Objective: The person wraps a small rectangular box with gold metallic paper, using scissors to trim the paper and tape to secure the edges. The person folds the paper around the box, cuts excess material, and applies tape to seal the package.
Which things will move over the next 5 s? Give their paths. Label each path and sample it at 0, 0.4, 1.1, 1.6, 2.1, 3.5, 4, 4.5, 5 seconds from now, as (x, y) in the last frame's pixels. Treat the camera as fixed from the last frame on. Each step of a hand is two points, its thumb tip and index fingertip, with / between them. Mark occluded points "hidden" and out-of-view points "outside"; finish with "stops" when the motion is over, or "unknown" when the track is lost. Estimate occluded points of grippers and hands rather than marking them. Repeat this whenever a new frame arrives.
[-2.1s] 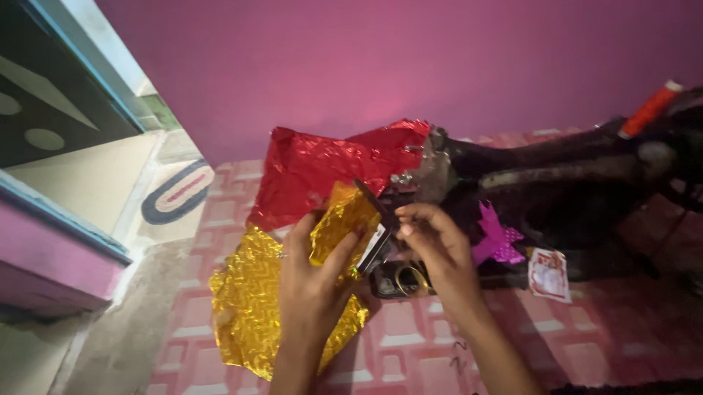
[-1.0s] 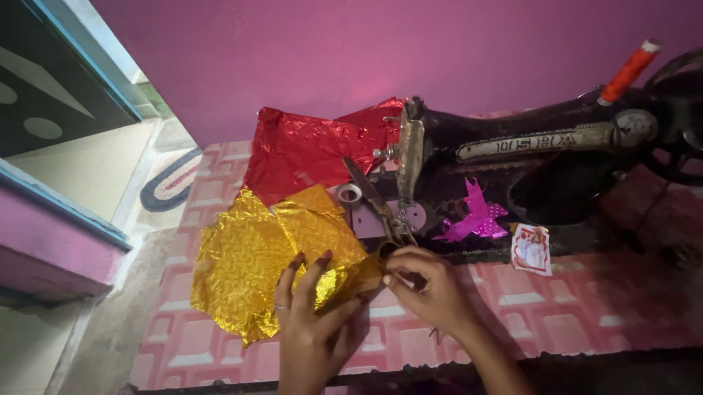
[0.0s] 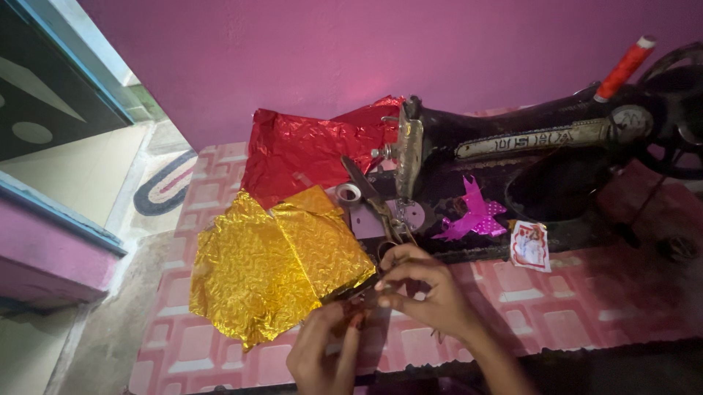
left hand: (354, 322)/(345, 309) (327, 320)/(313, 309) (324, 316)/(305, 302) (334, 320)/(331, 302) (333, 310)/(331, 296) (354, 314)/(341, 288) (352, 302)/(342, 290) (341, 288)/(331, 280) (343, 298)/(335, 282)
right hand: (382, 305)/(380, 286) (376, 298)/(383, 285) (377, 285)/(381, 276) (376, 284)/(381, 276) (381, 280)/(385, 260) (368, 300)/(379, 279) (371, 298)/(382, 276) (368, 297)/(377, 283) (367, 299)/(374, 278)

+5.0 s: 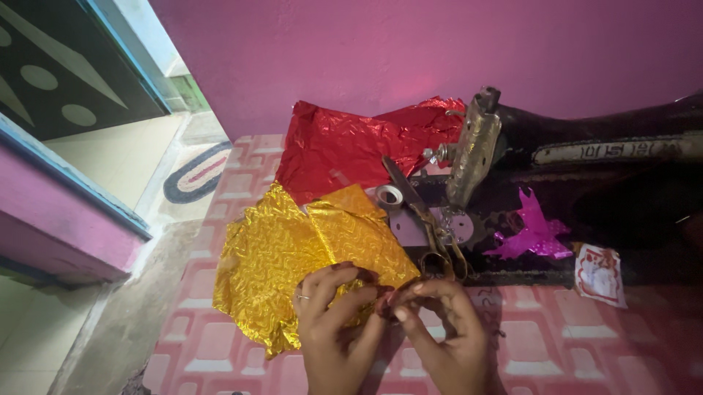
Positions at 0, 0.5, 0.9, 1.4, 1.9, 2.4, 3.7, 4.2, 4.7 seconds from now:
left hand: (382, 310)/(375, 293) (382, 310)/(376, 291) (382, 308)/(375, 292) (382, 295)/(369, 270) (399, 303)/(371, 263) (382, 279)/(363, 258) (379, 285)/(364, 260) (382, 285)/(364, 262) (387, 287)/(366, 257)
right hand: (405, 314)/(415, 292) (404, 305)/(415, 290) (402, 305)/(427, 279) (400, 302)/(416, 264) (401, 302)/(415, 263) (402, 300)/(417, 263) (402, 298)/(412, 262) stops

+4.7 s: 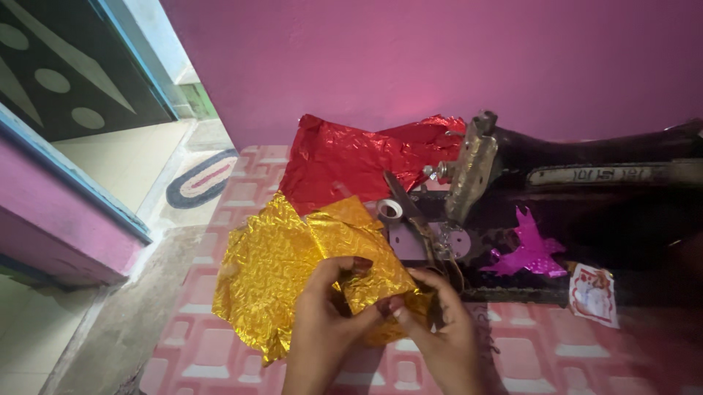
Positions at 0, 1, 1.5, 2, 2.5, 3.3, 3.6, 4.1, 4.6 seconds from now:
small box wrapped in gold paper: (360, 259) (356, 257) (354, 251) (352, 236) (350, 253) stops
small tape roll: (390, 211) (390, 211) (390, 211) (390, 211) (422, 232) (486, 275) (478, 285) stops
left hand: (385, 298)/(365, 267) (372, 287)/(359, 269) (369, 270)/(346, 257) (411, 272)/(398, 246) (389, 219)/(383, 213) (477, 293)/(468, 274) (474, 305)/(461, 275) (452, 312)/(450, 291) (449, 299)/(444, 289)
right hand: (398, 311)/(407, 274) (393, 307)/(404, 268) (494, 263)/(490, 251) (554, 233)/(549, 220) (538, 242)/(535, 228) (479, 297)/(480, 251) (478, 302)/(464, 260) (472, 315)/(461, 266) (467, 323)/(463, 268)

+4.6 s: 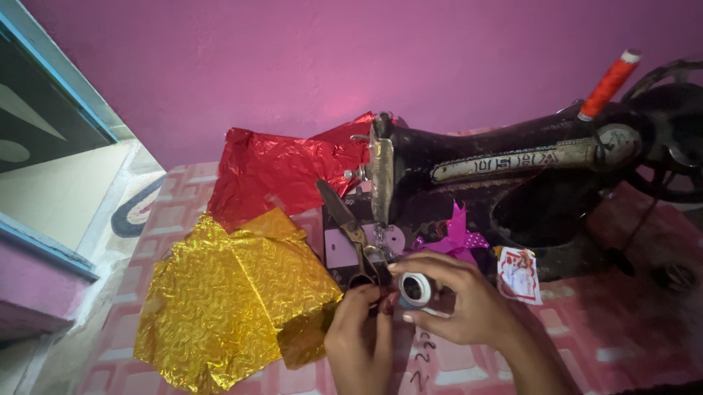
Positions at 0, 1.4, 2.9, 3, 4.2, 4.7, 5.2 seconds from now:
large brass-handled scissors: (357, 237) (357, 237) (384, 246) (402, 264) hidden hidden (440, 348)
left hand: (386, 302)/(380, 293) (388, 314)/(388, 302) (402, 321)/(398, 307) (402, 320)/(397, 307) (380, 293)/(371, 288) (376, 298)/(366, 297) (373, 301)/(363, 295)
right hand: (407, 323)/(397, 268) (415, 305)/(424, 275) (383, 260)/(405, 276) (406, 283)/(431, 303) unknown

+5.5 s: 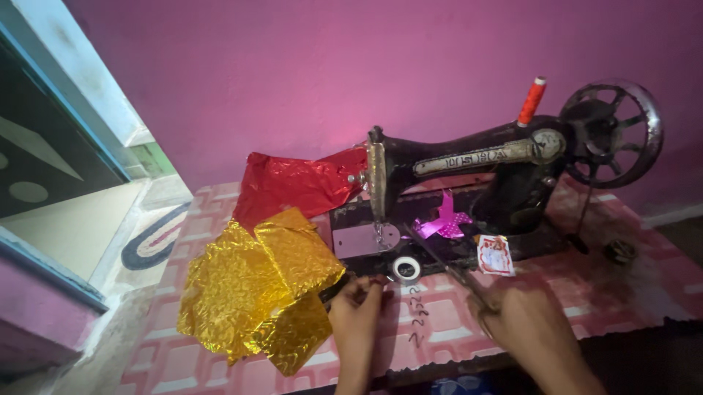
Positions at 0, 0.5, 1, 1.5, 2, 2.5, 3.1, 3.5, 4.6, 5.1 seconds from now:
small box wrapped in gold paper: (300, 258) (300, 258) (300, 258) (300, 258) (298, 260) (297, 255) (300, 255) (300, 255) (286, 258) (285, 259)
large brass-handled scissors: (459, 276) (439, 254) stops
left hand: (376, 282)/(380, 279) (382, 296)/(388, 287) (375, 301)/(372, 291) (345, 329)/(333, 318) (293, 339)/(282, 322) (315, 319)/(312, 303) (299, 306)/(290, 302) (298, 308)/(289, 299) stops
right hand: (470, 307)/(484, 304) (415, 295)/(402, 268) (389, 303)/(382, 294) (368, 307)/(363, 305) (348, 325)/(341, 321) (363, 314)/(359, 312) (359, 301)/(357, 298) (354, 297)/(353, 294) (315, 285)/(314, 283) (314, 284)/(312, 279)

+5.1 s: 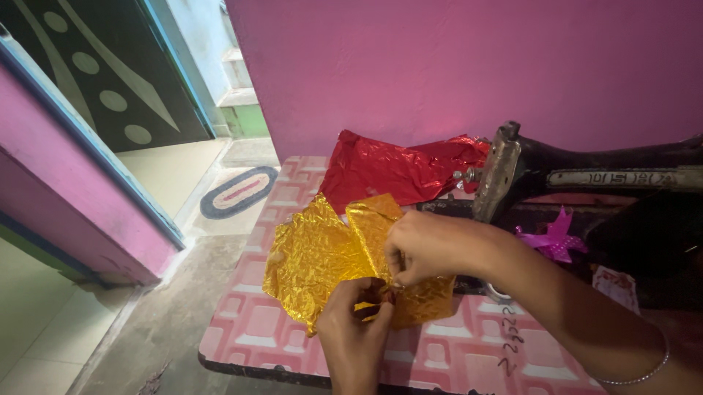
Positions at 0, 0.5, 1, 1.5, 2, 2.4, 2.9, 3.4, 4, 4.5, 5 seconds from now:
small box wrapped in gold paper: (383, 247) (386, 247) (386, 248) (386, 247) (386, 246) (397, 247) (397, 252) (392, 240) (401, 201) (401, 221) (426, 221)
left hand: (388, 300)/(376, 285) (390, 303)/(372, 283) (389, 298)/(375, 284) (388, 301)/(375, 284) (387, 303)/(374, 279) (389, 299)/(375, 281) (385, 308)/(360, 270) (381, 285)/(350, 264) (383, 204)/(357, 237) (382, 226)/(353, 212) (429, 229)/(416, 207)
right hand: (405, 279)/(402, 273) (400, 284)/(393, 258) (397, 281)/(388, 261) (393, 286)/(390, 263) (394, 276)/(391, 258) (419, 260)/(419, 236) (429, 313)/(430, 251) (432, 289)/(451, 224) (441, 256)/(471, 185) (472, 272)/(470, 234) (528, 303)/(518, 282)

